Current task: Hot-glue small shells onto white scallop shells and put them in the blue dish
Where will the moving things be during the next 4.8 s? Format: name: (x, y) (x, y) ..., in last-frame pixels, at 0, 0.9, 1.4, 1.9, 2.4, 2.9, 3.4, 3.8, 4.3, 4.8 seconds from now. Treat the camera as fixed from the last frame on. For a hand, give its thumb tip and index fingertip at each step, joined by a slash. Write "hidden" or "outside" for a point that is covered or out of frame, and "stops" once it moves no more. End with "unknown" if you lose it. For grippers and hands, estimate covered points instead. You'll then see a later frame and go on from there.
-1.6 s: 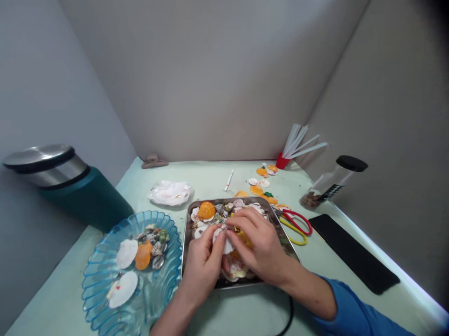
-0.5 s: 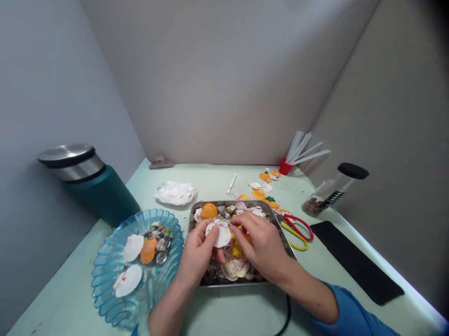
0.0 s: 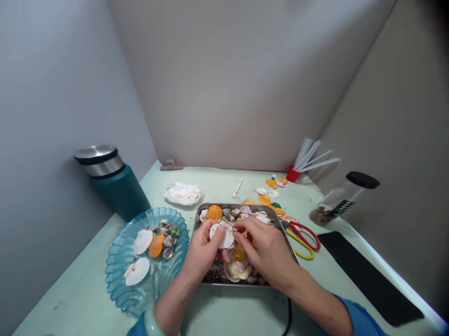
right hand: (239, 233)/(235, 233) (238, 232)/(235, 233) (238, 234)/(238, 237) (238, 233)/(236, 235) (237, 231)/(235, 234) (236, 232)/(234, 235) (237, 232)/(239, 240) (234, 233)/(240, 246) (235, 228)/(242, 242) (232, 233)/(235, 243)

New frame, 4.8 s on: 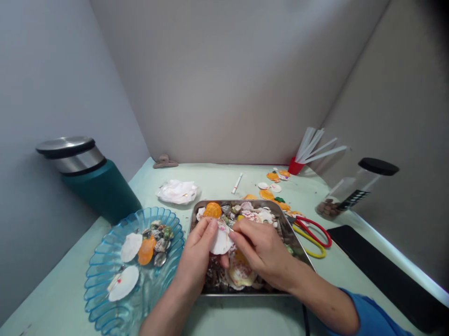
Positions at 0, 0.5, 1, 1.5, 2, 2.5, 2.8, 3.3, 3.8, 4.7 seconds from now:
white scallop shell piece with pink speckles: (222, 239) (218, 252) (230, 226) (233, 230) (233, 231) (230, 234) (229, 233) (235, 223) (230, 227) (227, 234)
left hand: (219, 221)/(224, 231) (214, 218)/(224, 243) (221, 222)/(223, 222) (233, 232)/(229, 231) (232, 230)/(229, 227) (225, 227)/(226, 224) (221, 223)/(225, 220) (228, 229)/(228, 228) (220, 223)/(223, 223) (224, 225)/(224, 217)
right hand: (233, 233)/(237, 245) (226, 262)/(217, 227) (230, 237)/(232, 211) (235, 237)/(230, 216) (231, 241)/(228, 216) (226, 250)/(227, 217) (228, 246)/(227, 215) (232, 235)/(235, 209) (231, 235)/(231, 215) (232, 233)/(238, 243)

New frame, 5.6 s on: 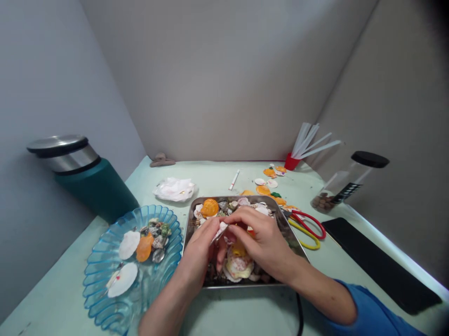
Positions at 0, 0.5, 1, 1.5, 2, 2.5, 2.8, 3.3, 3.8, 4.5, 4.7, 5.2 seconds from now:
white scallop shell piece with pink speckles: (220, 231) (222, 235) (219, 232) (219, 234) (220, 234) (214, 228) (209, 226) (212, 222) (217, 219) (219, 226) (216, 225) (215, 224)
yellow hot glue gun: (239, 247) (239, 247) (239, 247) (239, 247) (239, 247) (239, 247) (241, 244) (273, 212) (273, 213) (268, 221) stops
left hand: (219, 219)/(231, 221) (229, 221)/(231, 224) (223, 221)/(226, 215) (224, 222)/(229, 220) (225, 223)/(229, 223) (221, 219)/(220, 224) (216, 217)/(214, 219) (218, 216)/(218, 217) (219, 210)/(218, 220) (217, 218)/(217, 227) (215, 216)/(215, 226) (215, 214)/(215, 224)
right hand: (233, 226)/(224, 227) (233, 222)/(235, 230) (233, 222)/(234, 231) (234, 223)/(237, 235) (233, 223)/(239, 236) (238, 223)/(243, 228) (259, 256)/(257, 241) (273, 220)/(269, 224) (262, 228)/(262, 234) (253, 238)/(255, 238) stops

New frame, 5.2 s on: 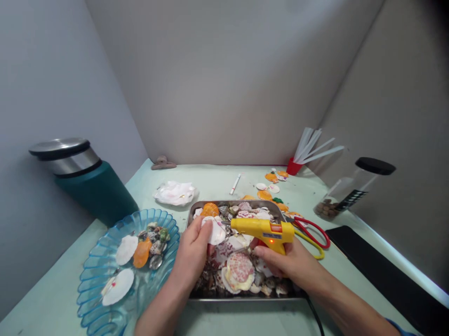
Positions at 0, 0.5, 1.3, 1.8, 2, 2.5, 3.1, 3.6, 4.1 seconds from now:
right hand: (253, 248)/(255, 246) (253, 247)/(259, 249) (253, 249)/(253, 245) (254, 249)/(250, 239) (253, 249)/(248, 239) (252, 250)/(247, 241) (253, 250)/(245, 238) stops

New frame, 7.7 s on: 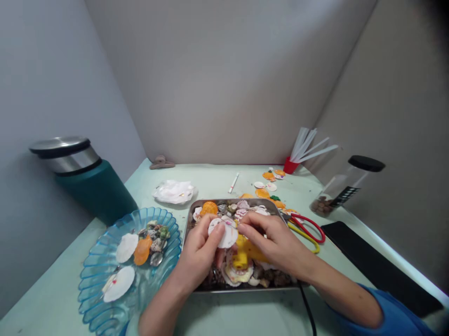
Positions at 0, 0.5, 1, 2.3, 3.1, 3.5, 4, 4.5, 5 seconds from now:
white scallop shell piece with pink speckles: (224, 232) (221, 242) (221, 243) (224, 241) (226, 242) (227, 240) (226, 240) stops
left hand: (225, 225)/(226, 230) (215, 218)/(217, 232) (215, 219)/(213, 237) (227, 223)/(223, 234) (227, 228)/(225, 235) (226, 229)/(225, 235) (225, 229)/(223, 235) (225, 227)/(222, 235) (226, 223)/(221, 232)
right hand: (240, 226)/(248, 239) (236, 237)/(244, 251) (236, 238)/(244, 254) (239, 232)/(245, 248) (241, 232)/(251, 248) (242, 233)/(252, 249) (242, 232)/(252, 247) (242, 231)/(251, 248) (241, 232)/(245, 242)

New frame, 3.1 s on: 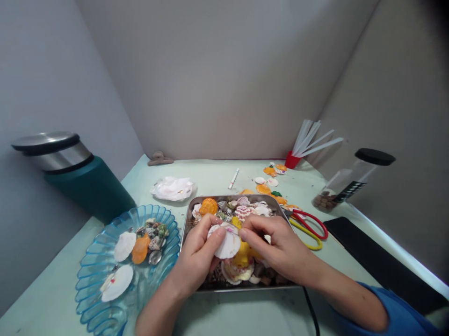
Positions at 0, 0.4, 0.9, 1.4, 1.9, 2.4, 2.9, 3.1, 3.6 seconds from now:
left hand: (227, 226)/(224, 234) (226, 227)/(225, 234) (224, 227)/(222, 233) (225, 225)/(222, 233) (225, 221)/(221, 230) (223, 221)/(216, 239) (223, 221)/(218, 238) (224, 220)/(223, 233) (225, 223)/(223, 232)

